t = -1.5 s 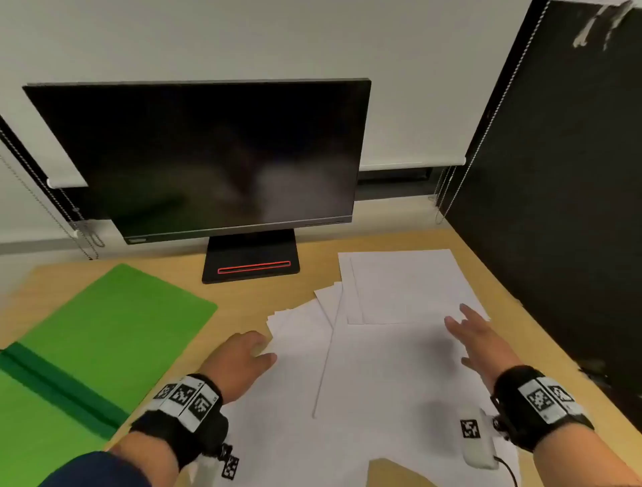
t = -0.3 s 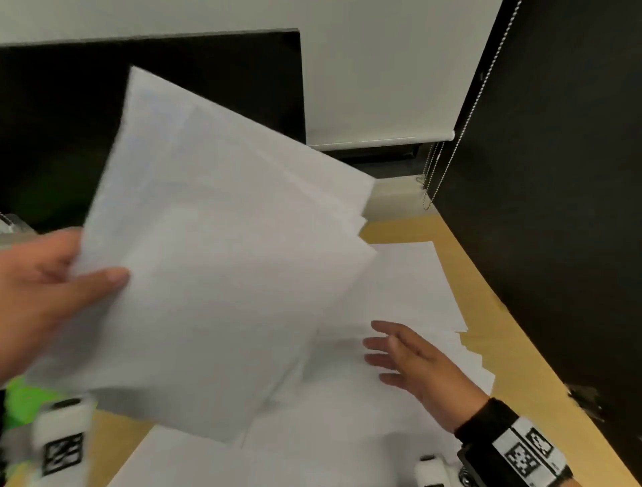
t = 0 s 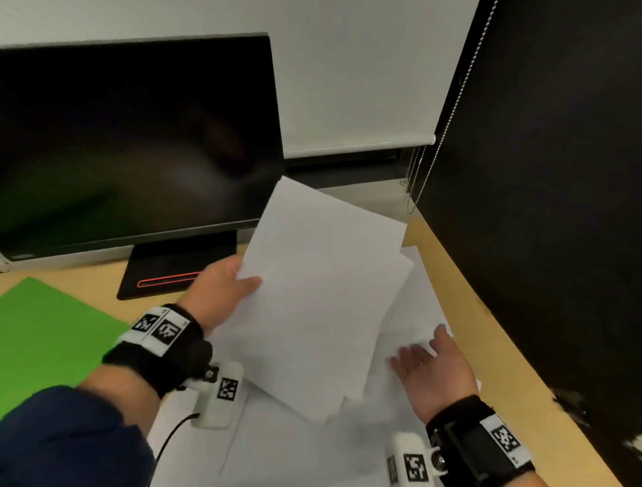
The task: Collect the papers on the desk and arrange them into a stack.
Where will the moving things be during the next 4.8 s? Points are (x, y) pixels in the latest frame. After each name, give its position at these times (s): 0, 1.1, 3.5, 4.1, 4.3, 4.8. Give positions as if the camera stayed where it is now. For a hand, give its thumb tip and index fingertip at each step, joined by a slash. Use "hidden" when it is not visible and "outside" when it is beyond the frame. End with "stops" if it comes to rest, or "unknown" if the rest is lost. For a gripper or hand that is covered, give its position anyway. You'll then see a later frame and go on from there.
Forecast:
stack of white paper sheets: (316, 296) (343, 324) (466, 392) (392, 396) (376, 391) (384, 384)
left hand: (259, 279)/(266, 271) (280, 298)/(286, 300) (311, 390)/(296, 389) (269, 345)/(249, 344) (284, 348)/(270, 364) (312, 366)/(297, 364)
right hand: (436, 326)/(420, 334) (414, 311)/(406, 308) (516, 407)/(522, 399) (453, 377)/(450, 368) (440, 368)/(434, 358) (451, 373)/(449, 363)

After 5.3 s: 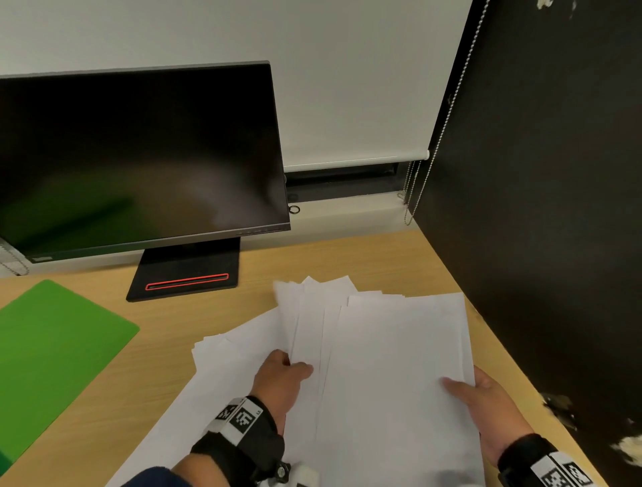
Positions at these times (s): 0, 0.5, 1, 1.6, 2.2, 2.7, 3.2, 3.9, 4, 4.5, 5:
stack of white paper sheets: (381, 387) (365, 385) (295, 331) (370, 400) (385, 415) (380, 419) (388, 414) (390, 409) (390, 407) stops
left hand: (313, 365)/(299, 371) (266, 336)/(278, 332) (220, 302)/(235, 292) (314, 346)/(309, 334) (195, 439)/(151, 411) (205, 440)/(194, 413) (244, 343)/(235, 335) (264, 376)/(244, 361) (266, 372)/(242, 356) (262, 375)/(237, 343) (265, 369)/(243, 335)
right hand: (443, 379)/(440, 367) (455, 378)/(446, 367) (431, 376)/(423, 363) (409, 380)/(402, 373) (454, 430)/(457, 407) (454, 436)/(458, 414) (455, 424)/(461, 414) stops

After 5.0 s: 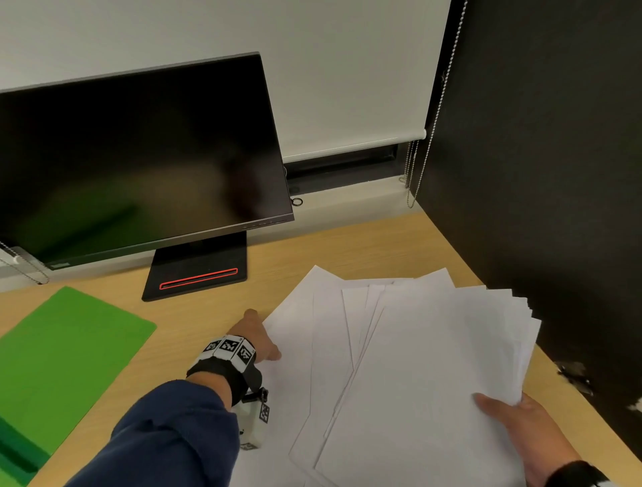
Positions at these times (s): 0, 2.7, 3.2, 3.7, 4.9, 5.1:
stack of white paper sheets: (401, 382) (351, 335) (375, 386) (380, 370) (406, 384) (409, 382)
left hand: (279, 356)/(256, 326) (251, 288)/(273, 274) (325, 317)/(330, 311) (317, 311)/(317, 307) (345, 359)/(342, 335) (360, 354)/(360, 337)

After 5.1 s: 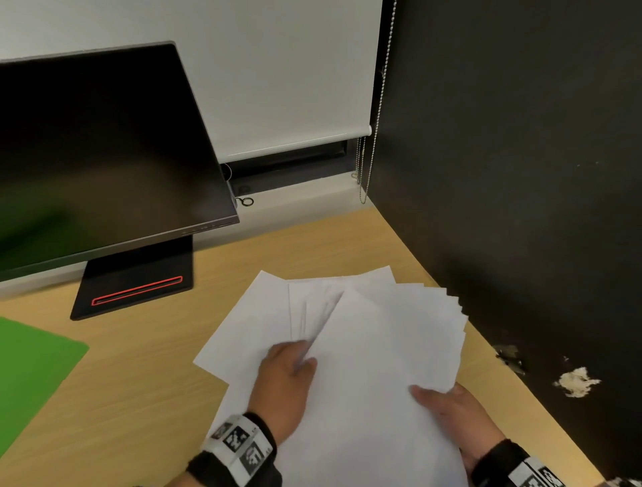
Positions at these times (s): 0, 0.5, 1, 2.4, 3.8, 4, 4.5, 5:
stack of white paper sheets: (356, 382) (366, 380) (360, 379) (353, 368) (244, 350) (256, 363) (328, 383) (331, 375)
left hand: (309, 358)/(310, 339) (233, 337)/(219, 349) (223, 359)/(226, 353) (248, 337)/(248, 348) unknown
right hand: (404, 398)/(401, 376) (427, 398)/(429, 383) unknown

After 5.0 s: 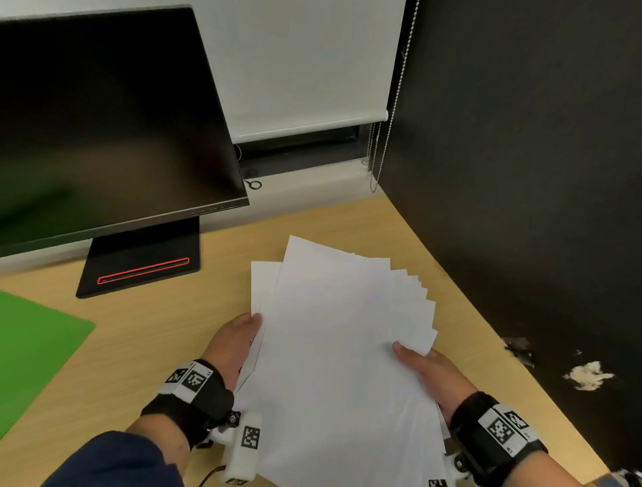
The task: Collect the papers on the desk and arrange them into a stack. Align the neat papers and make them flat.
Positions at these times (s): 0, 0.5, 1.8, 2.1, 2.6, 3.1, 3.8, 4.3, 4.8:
stack of white paper sheets: (341, 362) (339, 366) (298, 360) (283, 365) (263, 384) (264, 389) (263, 395) (271, 389) (270, 393)
left hand: (263, 317)/(265, 313) (273, 341)/(250, 310) (245, 423)/(251, 414) (217, 424)/(226, 414) (186, 433)/(187, 427) (192, 414)/(204, 406) (182, 410)/(199, 408) (198, 437)/(201, 409) (192, 423)/(201, 411)
right hand: (395, 345)/(386, 343) (400, 340)/(392, 335) (355, 372)/(335, 373) (372, 335)/(368, 331) (381, 314)/(392, 291) (351, 347)/(348, 360) (345, 374)/(357, 372) (354, 329)/(359, 320) (365, 320)/(363, 331)

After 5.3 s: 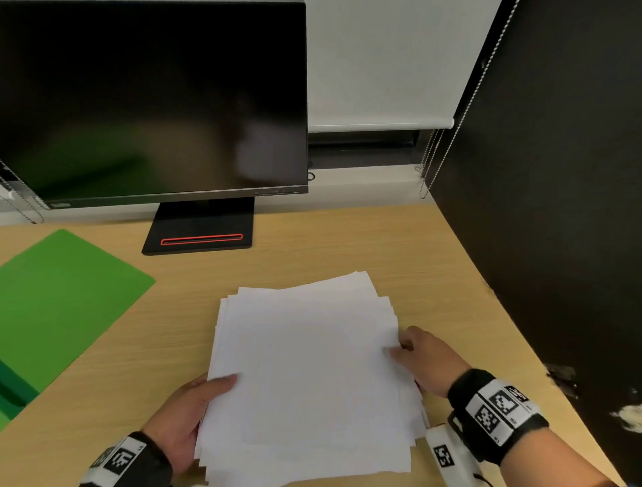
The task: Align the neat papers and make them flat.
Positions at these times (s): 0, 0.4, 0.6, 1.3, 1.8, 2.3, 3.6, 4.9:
stack of white paper sheets: (309, 380) (310, 352) (316, 328) (305, 295) (302, 308) (300, 291) (307, 293) (306, 297)
left hand: (242, 384)/(250, 379) (235, 372)/(252, 353) (247, 345)/(253, 329) (232, 331)/(230, 306) (220, 326)/(234, 302) (224, 322)/(227, 295) (226, 319)/(224, 276) (220, 298)/(199, 251)
right hand: (391, 346)/(403, 354) (399, 328)/(397, 312) (395, 320)/(383, 305) (390, 306)/(396, 277) (392, 298)/(395, 262) (390, 295)/(382, 279) (382, 301)/(385, 269) (389, 276)/(419, 228)

